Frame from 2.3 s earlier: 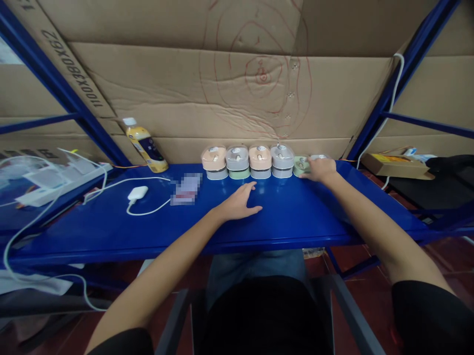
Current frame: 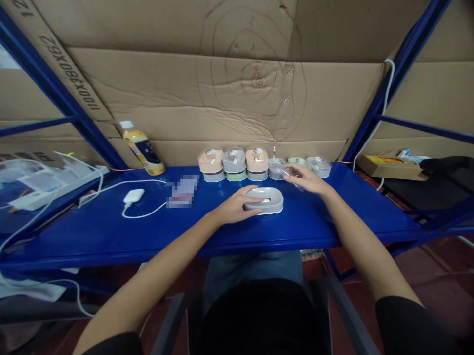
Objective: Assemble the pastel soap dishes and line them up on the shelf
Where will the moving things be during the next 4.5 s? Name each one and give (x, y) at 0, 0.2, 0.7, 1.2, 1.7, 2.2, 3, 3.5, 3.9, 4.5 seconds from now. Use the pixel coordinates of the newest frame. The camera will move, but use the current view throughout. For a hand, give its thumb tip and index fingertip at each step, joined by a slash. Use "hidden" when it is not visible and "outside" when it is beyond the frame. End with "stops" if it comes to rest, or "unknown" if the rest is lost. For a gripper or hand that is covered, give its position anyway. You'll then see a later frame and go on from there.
grey soap dish: (264, 200) (263, 197) (251, 185) (265, 202) (262, 201) (266, 186) (319, 157) stops
peach soap dish: (257, 159) (257, 159) (257, 159) (257, 159) (257, 159) (257, 159) (257, 159) (256, 160) (258, 173) (260, 198)
left hand: (261, 213)/(266, 202) (259, 204)/(262, 198) (248, 193)/(246, 193) (262, 217)/(259, 184) (262, 216)/(255, 179) (251, 196)/(244, 169) (249, 191)/(243, 173) (249, 190)/(243, 176) (244, 185)/(242, 171) (262, 213)/(253, 180)
right hand: (282, 178)/(280, 170) (281, 176)/(279, 169) (280, 176)/(280, 170) (277, 187)/(275, 172) (261, 216)/(253, 188) (274, 200)/(265, 173) (313, 152)/(332, 143) (253, 177)/(251, 155) (270, 190)/(260, 162) (258, 212)/(251, 181)

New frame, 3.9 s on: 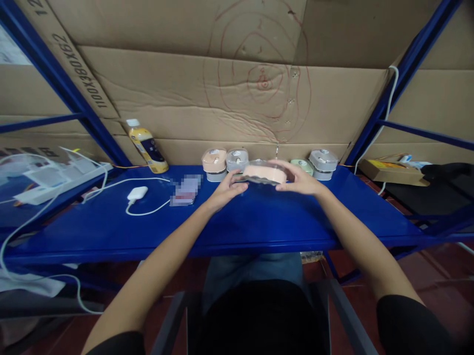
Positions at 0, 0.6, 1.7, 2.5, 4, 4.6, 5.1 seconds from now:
peach soap dish: (263, 175) (263, 199) (252, 184) (268, 200) (302, 161) stops
grey soap dish: (283, 169) (283, 169) (283, 169) (283, 169) (283, 169) (278, 170) (284, 191)
left hand: (248, 185)/(245, 172) (264, 214)/(256, 180) (248, 190)/(245, 188) (263, 215)/(255, 177) (254, 195)/(248, 175) (255, 197)/(251, 179) (261, 207)/(254, 178)
right hand: (273, 191)/(264, 163) (261, 213)/(255, 182) (281, 184)/(283, 176) (269, 204)/(264, 184) (293, 162)/(308, 155) (275, 178)/(278, 162) (269, 194)/(279, 180)

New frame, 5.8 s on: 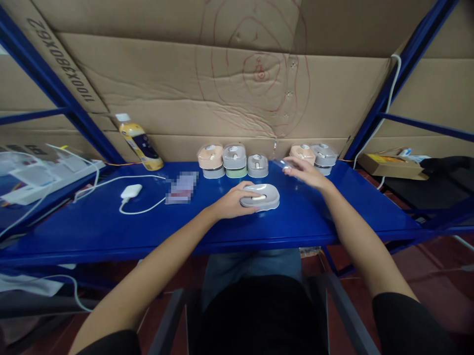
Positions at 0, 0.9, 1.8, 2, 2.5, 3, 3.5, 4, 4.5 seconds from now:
grey soap dish: (261, 196) (264, 199) (259, 197) (258, 196) (258, 193) (277, 171) (276, 167) stops
grey soap dish: (258, 166) (258, 166) (258, 166) (258, 166) (258, 166) (258, 166) (255, 166) (256, 196) (260, 195)
left hand: (259, 210)/(262, 193) (260, 214)/(261, 188) (256, 210)/(253, 175) (255, 210)/(253, 175) (254, 204)/(249, 176) (252, 195)/(250, 184) (250, 193)/(249, 183) (256, 213)/(251, 172) (258, 208)/(260, 196)
right hand: (282, 171)/(279, 162) (276, 174)/(277, 166) (258, 208)/(254, 181) (258, 208)/(255, 182) (269, 210)/(260, 184) (268, 181)/(277, 171) (251, 185)/(251, 169) (252, 208)/(251, 181) (282, 175)/(280, 160)

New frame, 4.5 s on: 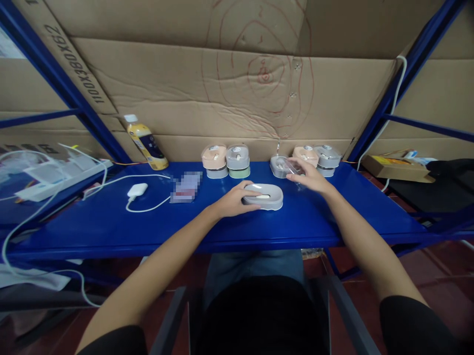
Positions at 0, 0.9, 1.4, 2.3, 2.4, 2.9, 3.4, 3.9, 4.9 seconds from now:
grey soap dish: (263, 195) (266, 198) (266, 198) (259, 192) (261, 187) (281, 157) (280, 156) (281, 155) (284, 155)
grey soap dish: (238, 157) (238, 157) (238, 157) (238, 157) (238, 157) (238, 157) (237, 156) (242, 155) (259, 196)
left hand: (260, 208)/(263, 196) (262, 211)/(262, 183) (261, 214)/(256, 172) (251, 205)/(252, 174) (250, 197)/(246, 167) (250, 191)/(246, 172) (250, 177)/(250, 157) (251, 167)/(254, 152) (254, 209)/(259, 195)
right hand: (285, 176)/(283, 161) (278, 184)/(278, 164) (266, 210)/(253, 185) (265, 210)/(259, 180) (267, 203)/(262, 176) (274, 164)/(287, 151) (275, 163)/(295, 147) (280, 158)/(285, 156) (281, 174)/(282, 168)

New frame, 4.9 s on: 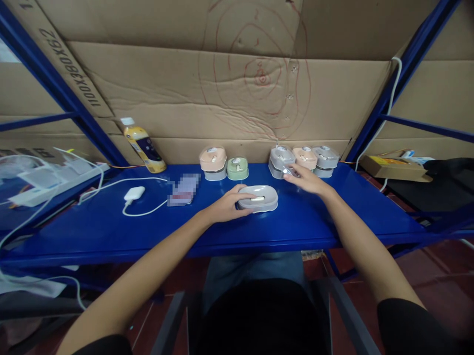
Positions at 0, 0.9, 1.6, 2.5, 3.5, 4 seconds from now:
grey soap dish: (258, 197) (260, 199) (257, 198) (260, 195) (258, 167) (261, 168)
green soap dish: (237, 169) (237, 169) (237, 169) (237, 169) (232, 190) (259, 197)
left hand: (253, 211)/(258, 197) (255, 212)/(257, 189) (255, 215)/(252, 178) (248, 204)/(247, 179) (243, 201)/(229, 183) (259, 217)/(256, 179)
right hand: (280, 176)/(280, 169) (278, 176)/(278, 165) (255, 214)/(251, 184) (268, 215)/(259, 182) (256, 174)/(262, 165) (260, 209)/(254, 178)

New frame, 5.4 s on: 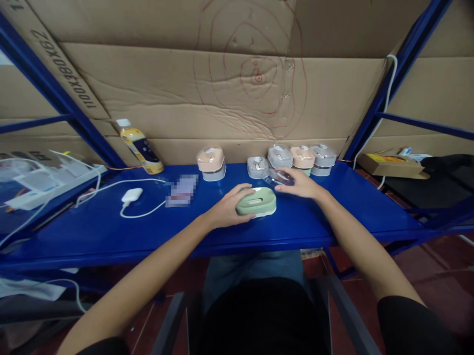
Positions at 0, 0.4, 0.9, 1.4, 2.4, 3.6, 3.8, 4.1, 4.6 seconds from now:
green soap dish: (256, 202) (258, 201) (255, 203) (244, 170) (259, 157) stops
peach soap dish: (210, 159) (210, 159) (210, 159) (210, 159) (213, 159) (260, 193) (246, 180) (235, 184) (260, 198)
clear plastic lid: hidden hidden hidden hidden (213, 155) (291, 174) (290, 182) stops
left hand: (253, 216)/(257, 193) (255, 219)/(246, 173) (256, 221)/(254, 180) (247, 183)/(235, 160) (227, 162)/(202, 150) (255, 202)/(261, 197) (244, 189)/(244, 184) (235, 192)/(233, 188) (257, 212)/(258, 192)
right hand: (273, 189)/(271, 171) (260, 211)/(252, 182) (256, 220)/(244, 190) (293, 157)/(290, 158) (304, 147)/(298, 160) (286, 183)/(289, 175) (286, 191)/(288, 180) (291, 199)/(285, 181) (290, 200)/(285, 181)

